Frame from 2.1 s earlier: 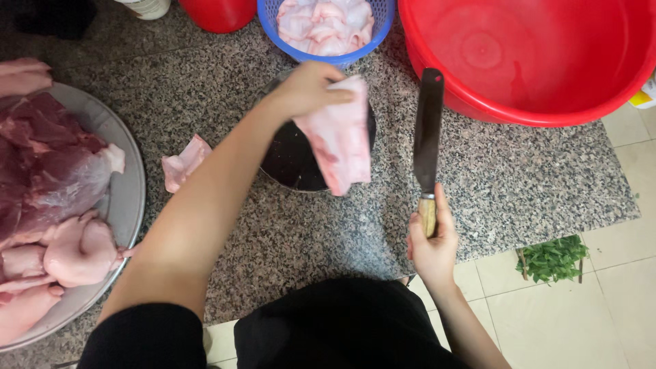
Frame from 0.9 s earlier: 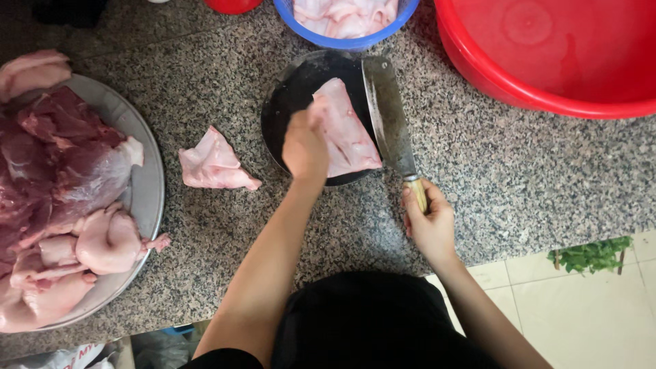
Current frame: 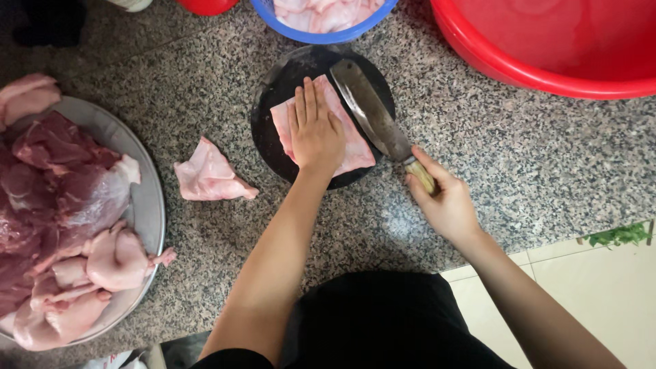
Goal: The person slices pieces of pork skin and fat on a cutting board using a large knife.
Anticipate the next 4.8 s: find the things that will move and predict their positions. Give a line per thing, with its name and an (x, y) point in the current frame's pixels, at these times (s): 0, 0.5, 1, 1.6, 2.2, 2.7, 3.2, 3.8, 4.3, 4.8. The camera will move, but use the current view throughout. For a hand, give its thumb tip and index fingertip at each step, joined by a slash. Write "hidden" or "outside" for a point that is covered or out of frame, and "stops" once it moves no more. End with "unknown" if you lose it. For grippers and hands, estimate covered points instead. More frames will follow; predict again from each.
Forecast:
large knife with wooden handle: (379, 123) (373, 125) (353, 101) (360, 112) (374, 141) (389, 180) (411, 220) (433, 204) (380, 163) (372, 150)
left hand: (330, 114)/(317, 83) (331, 116)/(318, 79) (334, 120)/(319, 84) (355, 142)/(337, 111) (354, 138)/(336, 106) (354, 139)/(334, 106) (344, 134)/(325, 97) (362, 160)/(364, 156) (327, 127)/(310, 92) (321, 121)/(316, 86)
right hand: (409, 181)/(414, 151) (404, 181)/(406, 149) (380, 148)/(383, 118) (387, 161)/(392, 131) (401, 196)/(404, 165) (416, 237)/(421, 206) (444, 277)/(444, 242) (457, 269)/(469, 239) (394, 224)/(409, 191) (391, 210)/(404, 176)

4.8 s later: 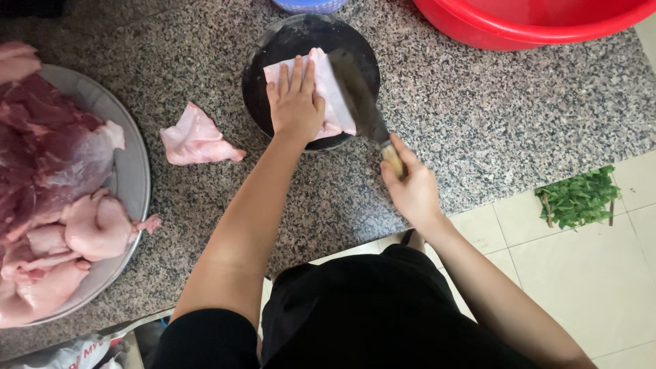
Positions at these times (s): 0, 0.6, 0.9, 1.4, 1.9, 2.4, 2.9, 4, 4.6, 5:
large knife with wooden handle: (364, 108) (350, 112) (353, 122) (329, 82) (347, 126) (358, 165) (387, 197) (438, 124) (415, 123) (402, 108)
rectangular slab of pork skin and fat: (311, 95) (307, 101) (306, 101) (298, 91) (297, 101) (302, 109) (309, 107) (357, 41) (320, 60) (326, 68)
left hand: (316, 93)/(311, 60) (317, 95)/(308, 60) (315, 95)/(306, 62) (323, 119)/(313, 89) (329, 117)/(321, 85) (332, 121)/(318, 89) (320, 123)/(311, 90) (333, 6)/(340, 9) (346, 79)/(351, 72) (339, 80)/(338, 71)
right hand: (384, 163)/(394, 132) (371, 167)/(381, 137) (373, 178)/(383, 149) (350, 137)/(357, 110) (364, 184)/(373, 156) (377, 221)/(384, 194) (426, 252)/(427, 219) (445, 187)/(462, 159) (426, 182)/(440, 155) (412, 173)/(426, 143)

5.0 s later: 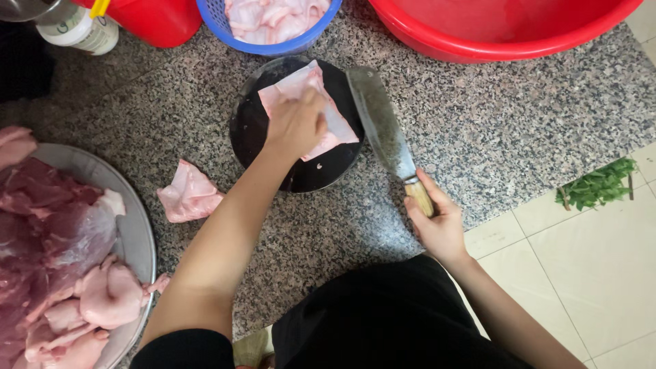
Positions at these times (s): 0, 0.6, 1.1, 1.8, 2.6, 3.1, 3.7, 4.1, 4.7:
large knife with wooden handle: (387, 138) (346, 121) (336, 118) (357, 174) (383, 148) (341, 146) (335, 146) (336, 143) (369, 195)
rectangular slab of pork skin and fat: (309, 109) (301, 107) (289, 105) (301, 106) (309, 115) (297, 110) (297, 111) (298, 112) (306, 111)
left hand: (323, 118)/(321, 109) (317, 129)/(302, 98) (318, 137)/(303, 110) (328, 132)/(311, 102) (320, 134)/(304, 136) (308, 136)/(299, 106) (307, 137)/(297, 106) (307, 136)/(295, 105) (302, 139)/(289, 105)
right hand: (406, 201)/(416, 170) (369, 179)/(378, 148) (351, 171)/(361, 142) (382, 229)/(387, 195) (402, 211)/(412, 180) (361, 204)/(370, 176) (356, 202)/(366, 172) (355, 200)/(363, 171) (399, 249)/(404, 217)

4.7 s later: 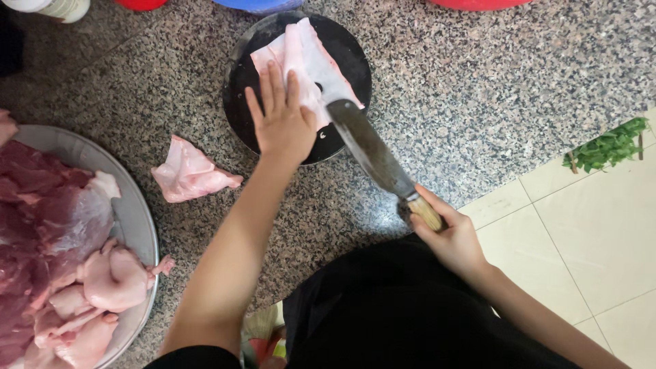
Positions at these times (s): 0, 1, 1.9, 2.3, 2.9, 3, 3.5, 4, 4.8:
large knife with wooden handle: (379, 164) (341, 87) (335, 80) (331, 76) (349, 108) (361, 115) (347, 82) (338, 87) (402, 149)
left hand: (303, 106)/(287, 69) (293, 41)/(279, 25) (294, 44)/(284, 45) (293, 46)/(283, 47) (282, 52)/(273, 51) (277, 56)/(266, 58) (305, 88)/(290, 54) (311, 101)/(294, 68) (291, 115)/(274, 79)
right hand: (412, 220)/(416, 186) (365, 147)/(373, 118) (357, 140)/(366, 111) (353, 133)/(361, 101) (388, 161)/(386, 127) (404, 164)/(401, 131) (381, 143)/(383, 110) (366, 146)/(370, 114) (439, 204)/(440, 172)

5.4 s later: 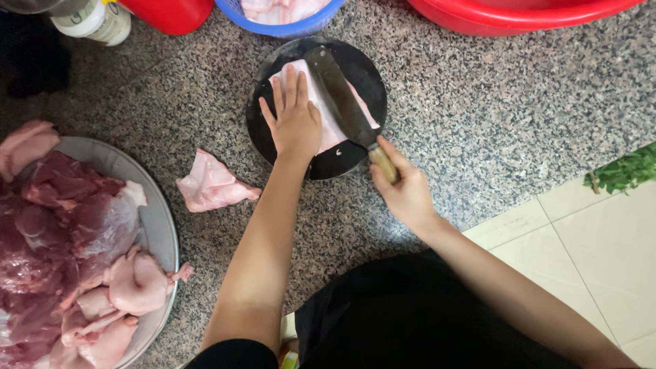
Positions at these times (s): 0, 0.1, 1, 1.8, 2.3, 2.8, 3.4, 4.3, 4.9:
large knife with wooden handle: (348, 111) (346, 111) (349, 139) (383, 142) (344, 111) (328, 92) (335, 115) (336, 113) (319, 99)
rectangular slab of pork skin and fat: (322, 105) (321, 101) (319, 98) (313, 107) (315, 101) (309, 99) (310, 98) (307, 101) (305, 100)
left hand: (311, 105)/(301, 72) (311, 105)/(300, 73) (305, 101)/(289, 72) (288, 102)/(280, 81) (291, 70)/(280, 71) (291, 71)/(280, 77) (280, 73)/(271, 80) (285, 84)/(267, 90) (281, 87)/(270, 95)
right hand: (373, 169)/(381, 137) (373, 169)/(380, 139) (376, 197)/(382, 162) (412, 205)/(417, 171) (368, 169)/(376, 140) (351, 148)/(359, 118) (362, 170)/(368, 139) (365, 172)/(370, 143) (350, 155)/(354, 123)

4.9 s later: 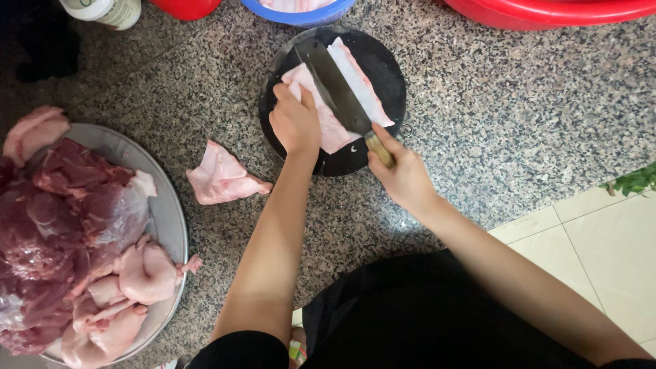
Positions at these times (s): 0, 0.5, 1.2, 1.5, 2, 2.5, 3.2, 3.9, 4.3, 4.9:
large knife with wooden handle: (342, 99) (361, 138) (416, 166) (370, 108) (350, 121) (338, 103) (372, 174) (348, 123) (357, 148) (387, 158)
rectangular slab of pork skin and fat: (326, 99) (336, 94) (327, 99) (326, 101) (329, 101) (331, 99) (329, 101) (324, 109) (330, 106) (331, 112)
left hand: (303, 86)/(291, 93) (300, 88)/(288, 94) (275, 109)/(248, 105) (313, 84)/(283, 71) (296, 79)/(284, 82) (293, 76)/(282, 82) (278, 91)/(263, 90) (328, 159)/(323, 147) (330, 159)/(325, 151) (306, 120)/(298, 111)
right hand: (371, 157)/(376, 125) (392, 194)/(395, 162) (447, 226)/(458, 190) (395, 176)/(405, 150) (378, 174)/(385, 144) (367, 163)/(373, 132) (407, 230)/(409, 193) (371, 177)/(381, 145) (384, 206)/(391, 174) (417, 222)/(424, 186)

